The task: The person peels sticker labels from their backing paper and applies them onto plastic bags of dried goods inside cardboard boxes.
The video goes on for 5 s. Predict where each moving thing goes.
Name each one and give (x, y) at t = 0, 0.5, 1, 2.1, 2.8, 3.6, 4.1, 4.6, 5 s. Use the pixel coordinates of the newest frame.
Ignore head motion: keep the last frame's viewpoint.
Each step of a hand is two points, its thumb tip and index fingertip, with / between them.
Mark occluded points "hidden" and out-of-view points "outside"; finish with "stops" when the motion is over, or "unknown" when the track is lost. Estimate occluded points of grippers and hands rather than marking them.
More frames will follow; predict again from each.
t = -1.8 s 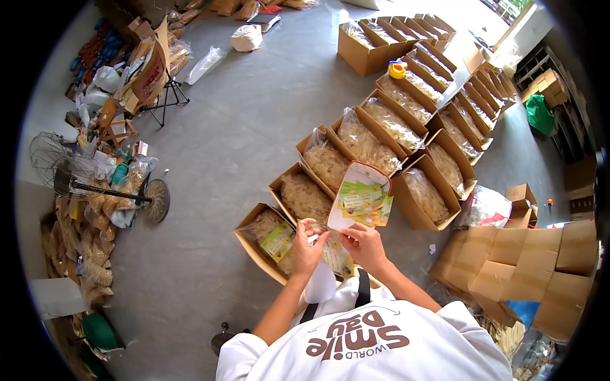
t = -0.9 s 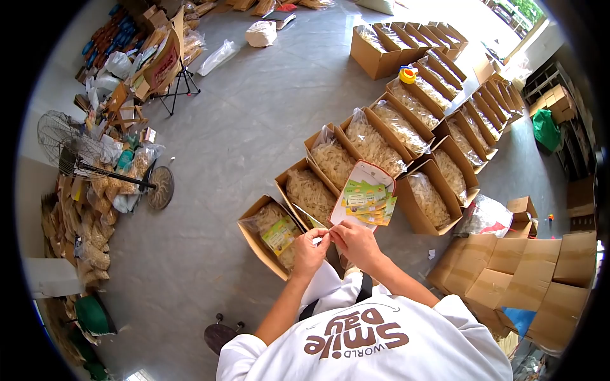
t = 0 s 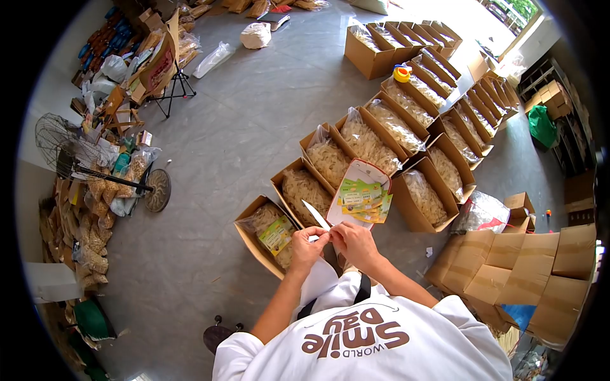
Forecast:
bunch of white backing papers: (319, 278) (302, 286) (247, 288) (296, 244) (297, 239) (282, 247) (327, 241) (343, 251) (359, 249)
green and yellow sticker label: (316, 215) (323, 258) (284, 259) (305, 191) (312, 195) stops
green and yellow sticker label: hidden hidden hidden hidden hidden hidden (362, 194) (361, 199) (357, 206)
left hand: (328, 233)/(330, 236) (307, 254)/(308, 255) (260, 257)/(255, 240) (276, 216)/(278, 223) (282, 220)/(279, 225) (273, 257)/(271, 256) (314, 230)/(313, 221) (340, 231)/(329, 236) (356, 228)/(347, 232)
right hand: (333, 235)/(335, 234) (342, 229)/(332, 221) (310, 259)/(303, 257) (319, 198)/(316, 188) (329, 207)/(324, 198) (314, 244)/(316, 246) (377, 200)/(381, 191) (375, 202)/(378, 197) (373, 204)/(376, 201)

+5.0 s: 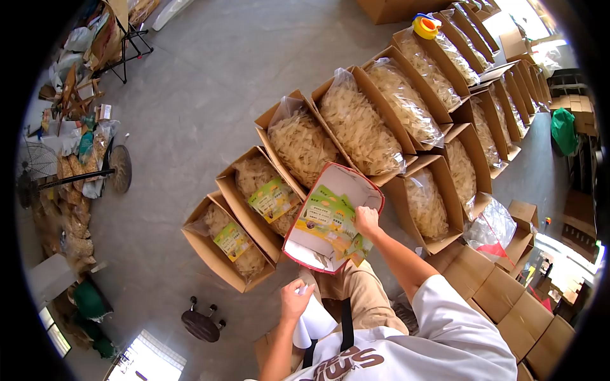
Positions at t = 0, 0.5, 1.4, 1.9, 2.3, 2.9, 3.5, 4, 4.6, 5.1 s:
bunch of white backing papers: (312, 319) (332, 319) (344, 353) (321, 371) (313, 368) (303, 380) (277, 376) (303, 340) (267, 235) (270, 219)
green and yellow sticker label: (331, 219) (350, 274) (353, 275) (309, 303) (306, 314) (328, 340) (254, 305) (202, 262) (310, 145) (310, 137)
left hand: (314, 286)/(301, 291) (337, 275)/(336, 259) (349, 308)/(353, 302) (330, 331)/(329, 323) (324, 329)/(322, 320) (308, 353)/(312, 348) (250, 339)/(257, 338) (263, 293)/(254, 272) (248, 190)/(246, 195) (278, 182)/(274, 184)
right hand: (353, 222)/(358, 217) (357, 281)/(350, 273) (371, 323)/(368, 313) (339, 343)/(346, 331) (328, 342)/(339, 331) (334, 333)/(337, 327) (274, 343)/(267, 332) (267, 262)/(270, 260) (322, 134)/(326, 131) (325, 148)/(325, 146)

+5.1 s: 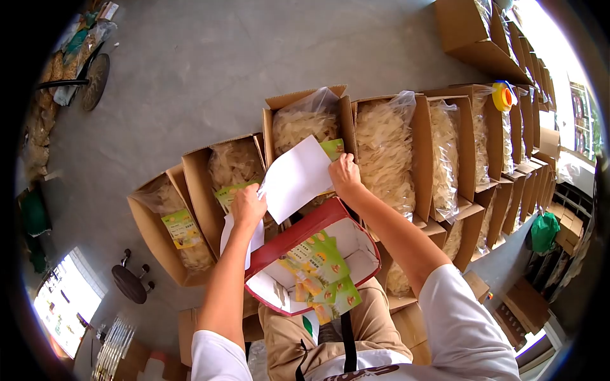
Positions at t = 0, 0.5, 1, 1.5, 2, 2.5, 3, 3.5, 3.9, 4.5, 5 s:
bunch of white backing papers: (238, 240) (235, 241) (221, 236) (229, 237) (233, 274) (277, 322) (295, 364) (316, 377) outside outside outside
green and yellow sticker label: (329, 152) (322, 160) (311, 168) (311, 169) (305, 169) (312, 163) stops
green and yellow sticker label: hidden hidden hidden hidden hidden hidden (323, 288) (342, 312) (385, 372) outside outside
left hand: (264, 194)/(258, 194) (253, 199)/(247, 199) (205, 236)/(199, 236) (224, 263)/(217, 269) (220, 285)/(216, 292) (265, 299)/(255, 299) (292, 330)/(281, 329) (318, 345)/(312, 340) (371, 370)/(373, 363) outside outside
right hand: (339, 172)/(339, 169) (336, 177)/(336, 163) (300, 182)/(282, 165) (293, 195)/(287, 188) (320, 161)/(329, 143) (346, 249)/(352, 249) (336, 287)/(347, 262) (360, 312)/(359, 309) outside/(404, 376) outside outside

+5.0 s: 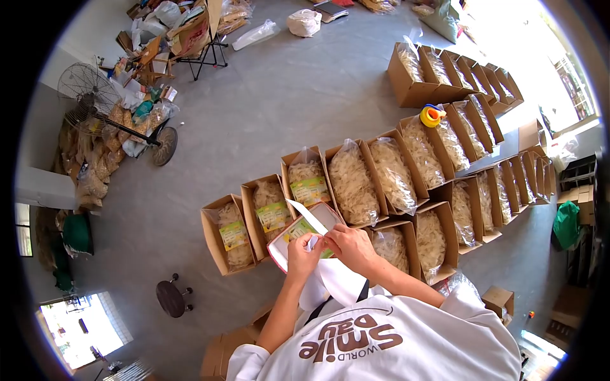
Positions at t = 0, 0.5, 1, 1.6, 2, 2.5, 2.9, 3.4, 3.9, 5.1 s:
bunch of white backing papers: (334, 280) (328, 294) (316, 312) (333, 290) (349, 266) (309, 222) (312, 212) (308, 208) (290, 208) (318, 289)
green and yellow sticker label: (309, 217) (297, 238) (316, 263) (321, 233) (308, 223) (361, 176) (359, 174) (351, 179) (353, 186) (356, 185)
left hand: (323, 239)/(323, 239) (320, 255)/(320, 254) (300, 273)/(302, 272) (319, 246)/(321, 242) (314, 215)/(311, 210) (310, 193)/(305, 195) (321, 188)/(319, 188) (305, 193)/(301, 192) (275, 208)/(273, 209) (310, 262)/(306, 265)
right hand: (327, 243)/(330, 241) (322, 257)/(329, 255) (334, 252)/(333, 256) (338, 242)/(337, 236) (345, 202)/(347, 201) (378, 178)/(380, 170) (370, 189)/(370, 187) (359, 190)/(366, 182) (344, 205)/(337, 197) (341, 233)/(343, 235)

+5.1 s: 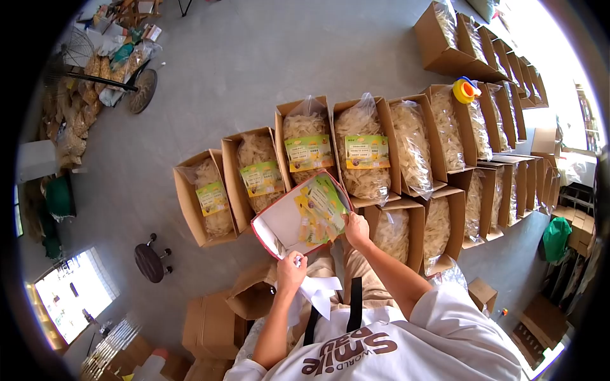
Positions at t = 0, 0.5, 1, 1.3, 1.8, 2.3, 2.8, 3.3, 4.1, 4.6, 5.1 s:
bunch of white backing papers: (315, 291) (333, 299) (362, 326) (381, 330) (399, 340) (392, 342) (389, 341) (383, 348) (351, 312) (353, 289) (356, 288)
green and yellow sticker label: (322, 214) (303, 248) (371, 275) (402, 294) (427, 285) (421, 294) (424, 299) (422, 302) (391, 272) (405, 248) (398, 242)
left hand: (306, 256)/(301, 258) (332, 258)/(327, 255) (379, 283)/(376, 284) (403, 290)/(400, 290) (426, 303)/(423, 301) (420, 308)/(419, 307) (417, 313)/(415, 312) (410, 314)/(410, 312) (367, 280)/(364, 275) (363, 263)/(358, 262) (363, 266)/(357, 266)
right hand: (347, 216)/(349, 217) (345, 270)/(345, 256) (380, 293)/(384, 278) (418, 303)/(414, 298) (427, 310)/(433, 308) (420, 312)/(425, 311) (425, 317)/(423, 315) (420, 327)/(430, 317) (405, 287)/(406, 282) (418, 249)/(419, 245) (406, 245)/(412, 233)

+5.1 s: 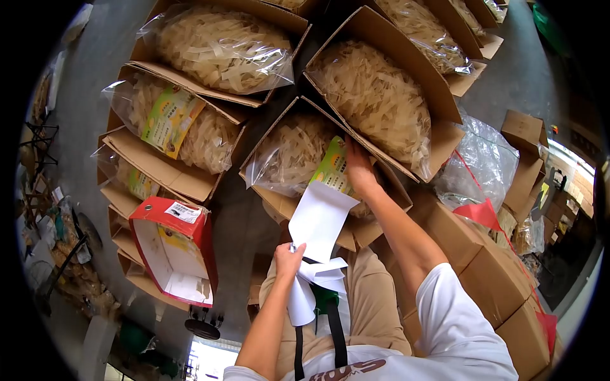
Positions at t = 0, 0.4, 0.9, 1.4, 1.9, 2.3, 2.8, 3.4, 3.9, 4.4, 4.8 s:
bunch of white backing papers: (313, 282) (313, 282) (290, 291) (250, 318) (251, 334) (246, 345) outside outside outside outside outside
green and yellow sticker label: hidden hidden hidden (177, 233) (177, 233) (168, 261) (177, 374) outside outside outside outside
left hand: (304, 245)/(299, 248) (304, 249)/(299, 250) (267, 285)/(262, 290) (216, 299)/(215, 300) (218, 305)/(224, 308) (219, 322)/(219, 322) (214, 370)/(200, 363) outside outside outside outside
right hand: (354, 161)/(349, 138) (337, 170)/(336, 146) (327, 210)/(306, 197) (271, 238)/(270, 235) (199, 252)/(190, 227) (192, 263)/(199, 264) (234, 377)/(232, 373) outside outside outside outside

